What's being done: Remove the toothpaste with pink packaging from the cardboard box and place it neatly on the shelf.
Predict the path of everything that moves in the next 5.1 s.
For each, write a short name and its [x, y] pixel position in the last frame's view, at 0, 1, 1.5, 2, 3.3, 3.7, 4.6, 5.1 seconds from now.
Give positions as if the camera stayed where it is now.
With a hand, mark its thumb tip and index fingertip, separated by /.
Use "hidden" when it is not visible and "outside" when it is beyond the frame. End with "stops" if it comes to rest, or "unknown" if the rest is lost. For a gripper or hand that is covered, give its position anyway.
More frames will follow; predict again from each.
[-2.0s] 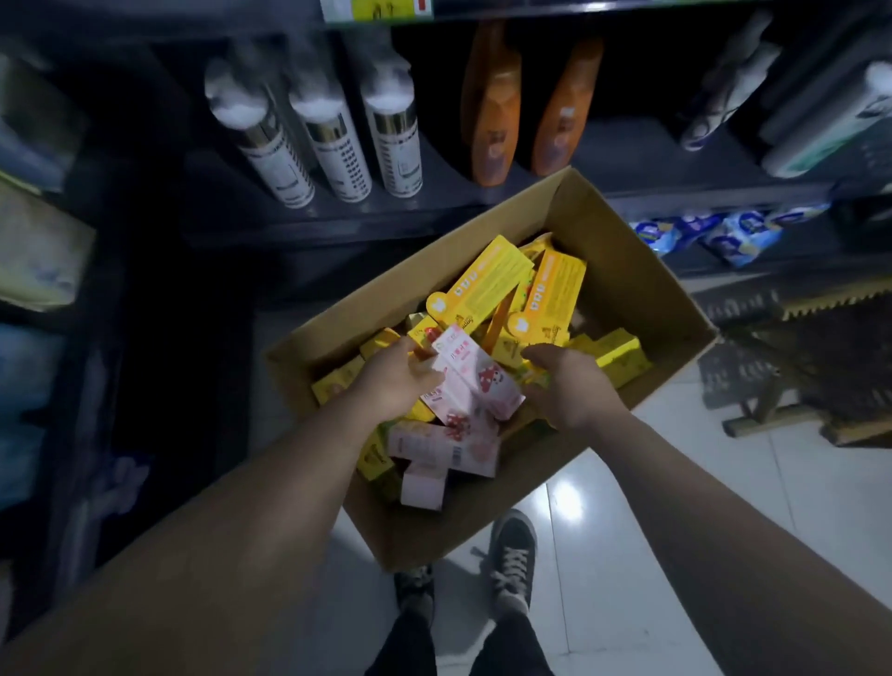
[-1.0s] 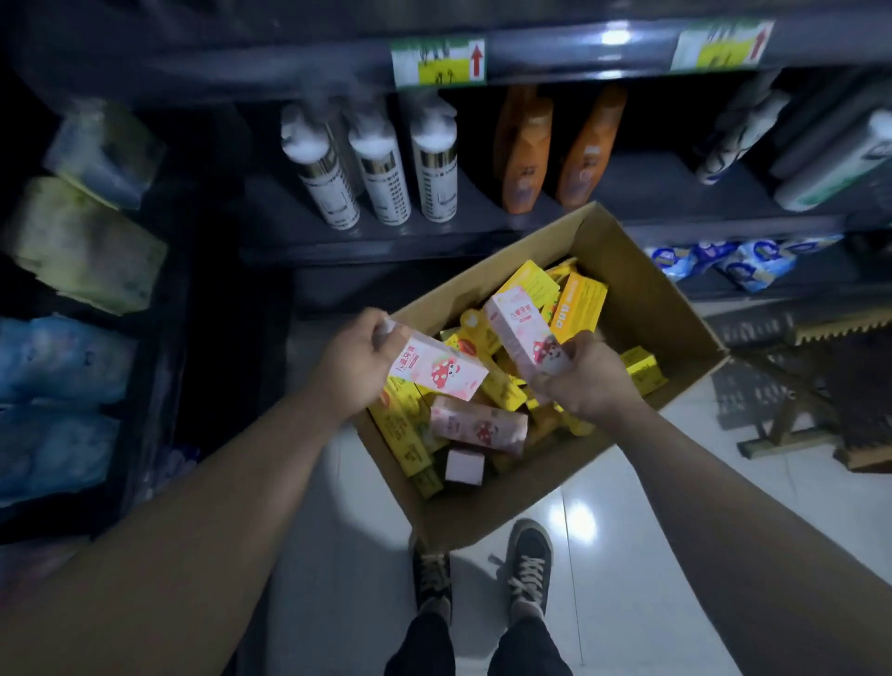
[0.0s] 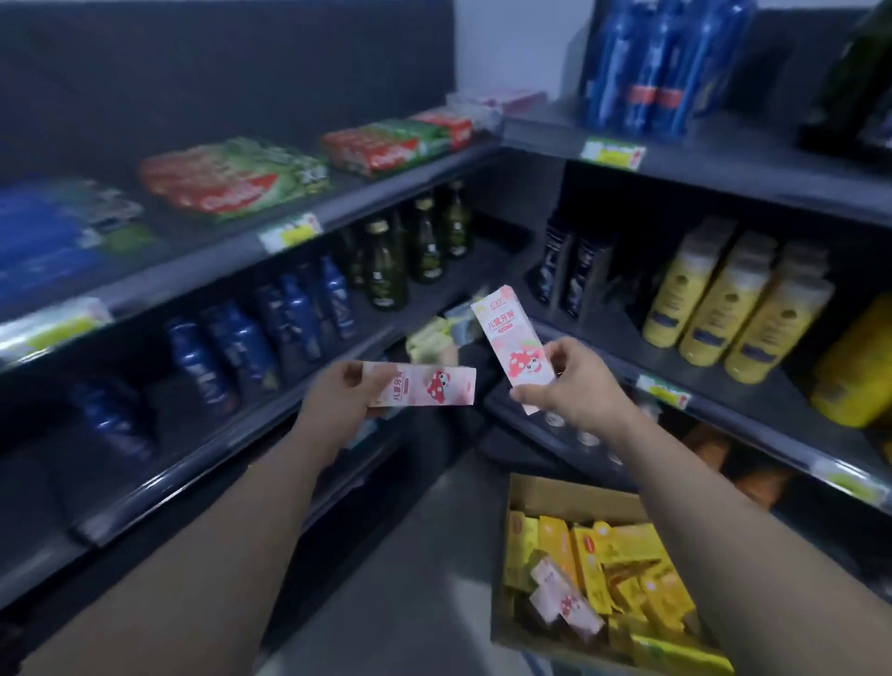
pink toothpaste box: [513, 342] outside outside outside outside stops
pink toothpaste box: [420, 385] hidden outside outside outside stops
right hand: [511, 398]/[538, 367] outside outside outside outside [8, 562]/[82, 464] [654, 640]/[672, 607] [642, 609]/[644, 590]

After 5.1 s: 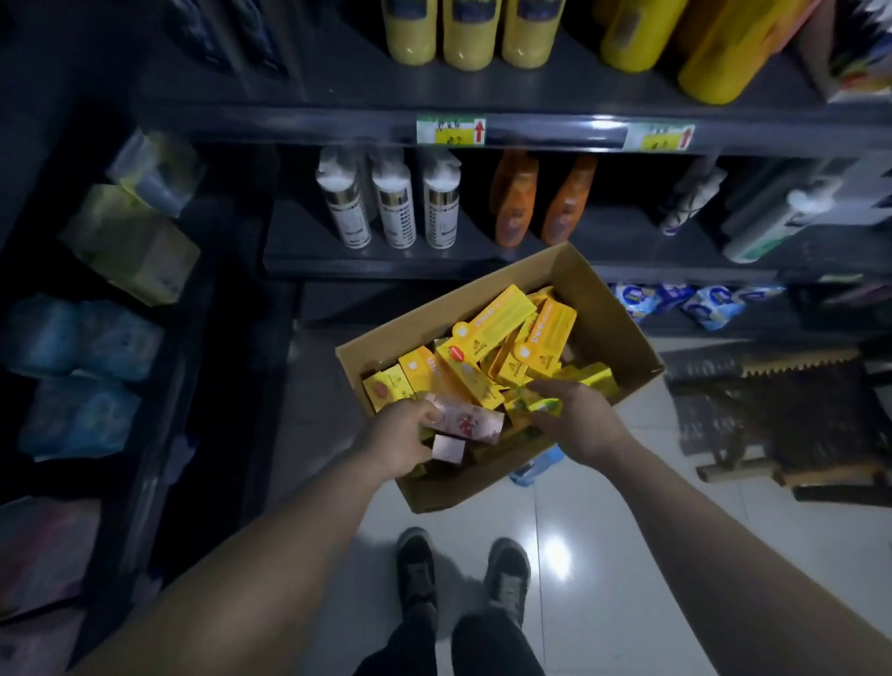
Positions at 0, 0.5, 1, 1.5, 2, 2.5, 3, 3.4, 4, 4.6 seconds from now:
pink toothpaste box: [447, 449] [453, 439] [411, 371] [394, 354] [327, 307] outside hidden hidden hidden hidden
pink toothpaste box: [463, 420] [463, 420] [463, 420] [471, 397] [455, 294] [35, 286] hidden hidden hidden hidden
left hand: [428, 453]/[440, 416] [463, 450]/[463, 426] [399, 357]/[394, 348] [370, 342]/[366, 340] [279, 294]/[267, 293] outside unknown
right hand: [536, 406]/[528, 381] [515, 403]/[504, 384] [494, 417]/[486, 391] [491, 407]/[501, 396] [490, 318]/[512, 314] [190, 317]/[222, 250] unknown

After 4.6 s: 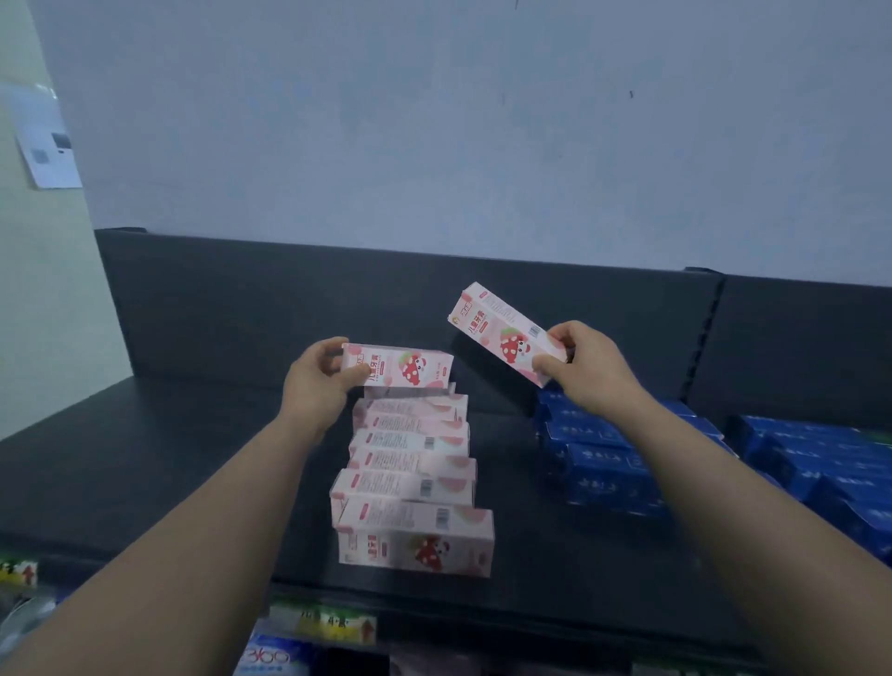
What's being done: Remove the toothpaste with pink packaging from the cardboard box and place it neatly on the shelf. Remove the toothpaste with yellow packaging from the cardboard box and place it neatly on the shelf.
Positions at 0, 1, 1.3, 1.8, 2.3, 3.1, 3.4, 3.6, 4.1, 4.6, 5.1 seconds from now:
pink toothpaste box: [507, 333] [412, 378] [405, 380] [393, 392] hidden hidden hidden hidden hidden hidden hidden
left hand: [367, 365]/[350, 341] [350, 360]/[351, 353] [348, 361]/[356, 351] [531, 390]/[539, 363] outside unknown
right hand: [538, 360]/[543, 342] [462, 390]/[464, 363] [453, 387]/[479, 351] [608, 454]/[633, 402] unknown

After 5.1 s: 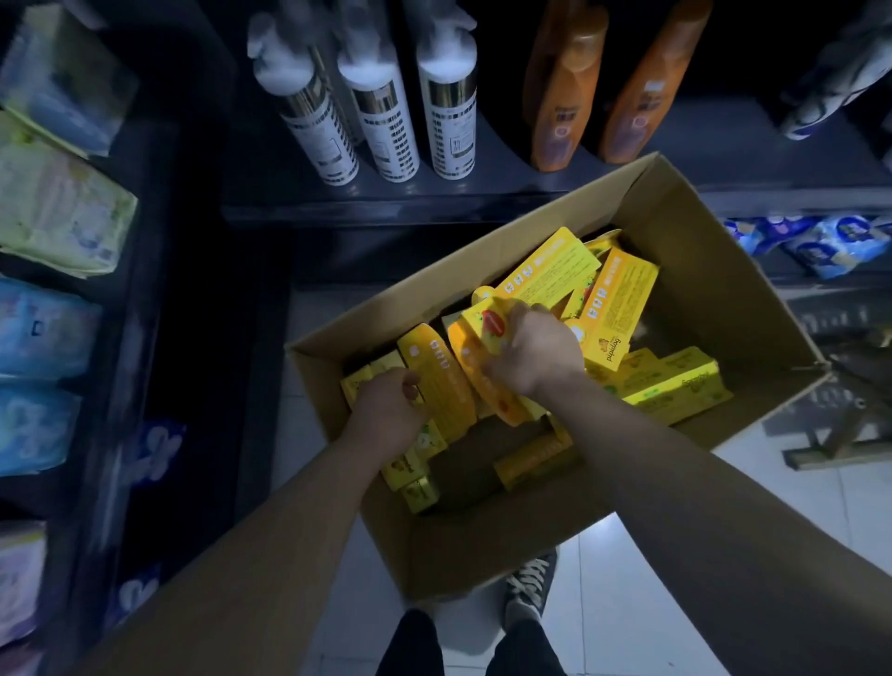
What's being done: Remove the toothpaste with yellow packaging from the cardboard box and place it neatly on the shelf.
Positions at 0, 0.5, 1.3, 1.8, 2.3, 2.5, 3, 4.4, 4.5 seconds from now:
yellow toothpaste box with red fruit: [499, 337] [512, 331] [433, 343] [422, 346] [429, 348] [427, 347] [345, 331] hidden hidden
yellow toothpaste box with green fruit: [544, 276] [544, 276] [532, 291] [557, 335] [559, 334] [553, 342] [540, 338] hidden hidden
left hand: [433, 405]/[416, 375] [525, 395]/[476, 343] [427, 394]/[411, 366] [415, 396]/[396, 371] [424, 393]/[405, 367] [423, 395]/[404, 368] [348, 407]/[322, 380] unknown
right hand: [472, 353]/[507, 323] [525, 312]/[534, 316] [565, 283]/[587, 260] [551, 371]/[574, 323] [558, 331]/[596, 274] [557, 342]/[599, 290] [568, 323]/[595, 271] unknown

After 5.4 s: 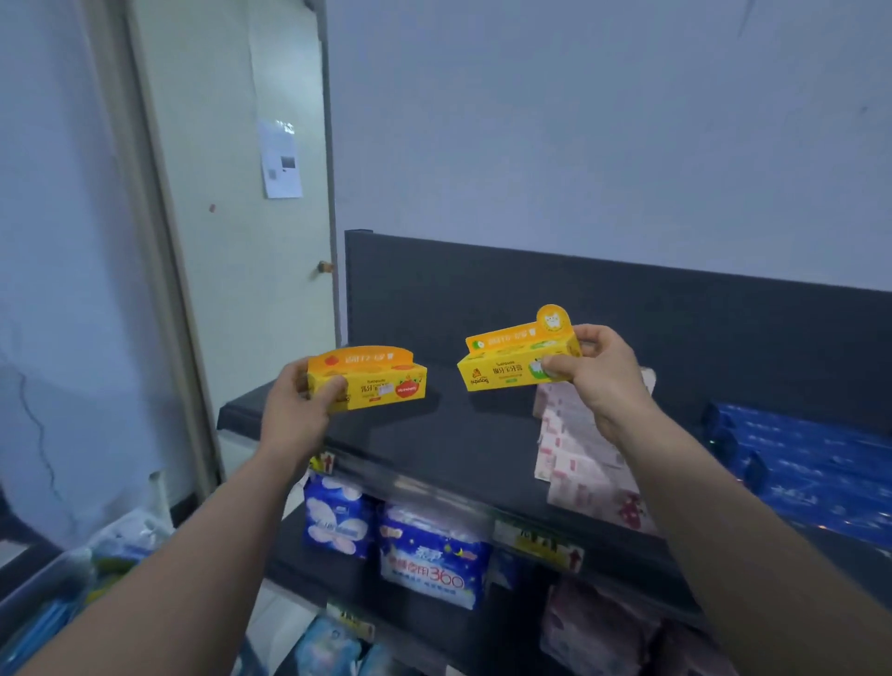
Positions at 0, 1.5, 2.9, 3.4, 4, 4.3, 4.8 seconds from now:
yellow toothpaste box with red fruit: [368, 381] [392, 345] hidden hidden hidden hidden hidden
yellow toothpaste box with green fruit: [520, 354] [471, 358] hidden hidden hidden hidden hidden
left hand: [342, 377]/[326, 359] [362, 336]/[362, 339] outside unknown
right hand: [541, 366]/[562, 334] [490, 375]/[502, 357] outside unknown

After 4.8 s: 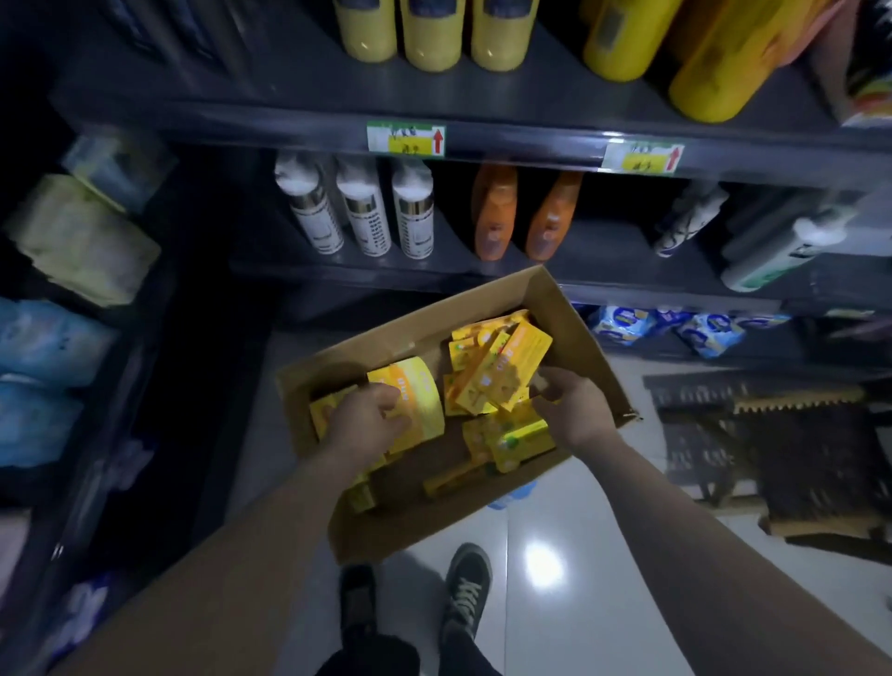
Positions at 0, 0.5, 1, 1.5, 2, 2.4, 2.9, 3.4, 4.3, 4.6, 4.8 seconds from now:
yellow toothpaste box with red fruit: [479, 371] [473, 368] [456, 364] [412, 374] [375, 342] [260, 282] outside hidden hidden hidden hidden
yellow toothpaste box with green fruit: [514, 364] [514, 364] [512, 360] [517, 350] [518, 334] [441, 248] outside hidden hidden hidden hidden
left hand: [408, 420]/[396, 396] [474, 400]/[457, 389] [441, 384]/[422, 370] [391, 384]/[379, 373] [349, 355]/[333, 345] [214, 301]/[193, 290] outside unknown
right hand: [535, 400]/[540, 370] [529, 388]/[533, 356] [508, 398]/[520, 352] [488, 377]/[512, 344] [563, 324]/[545, 331] [510, 217]/[488, 227] outside unknown

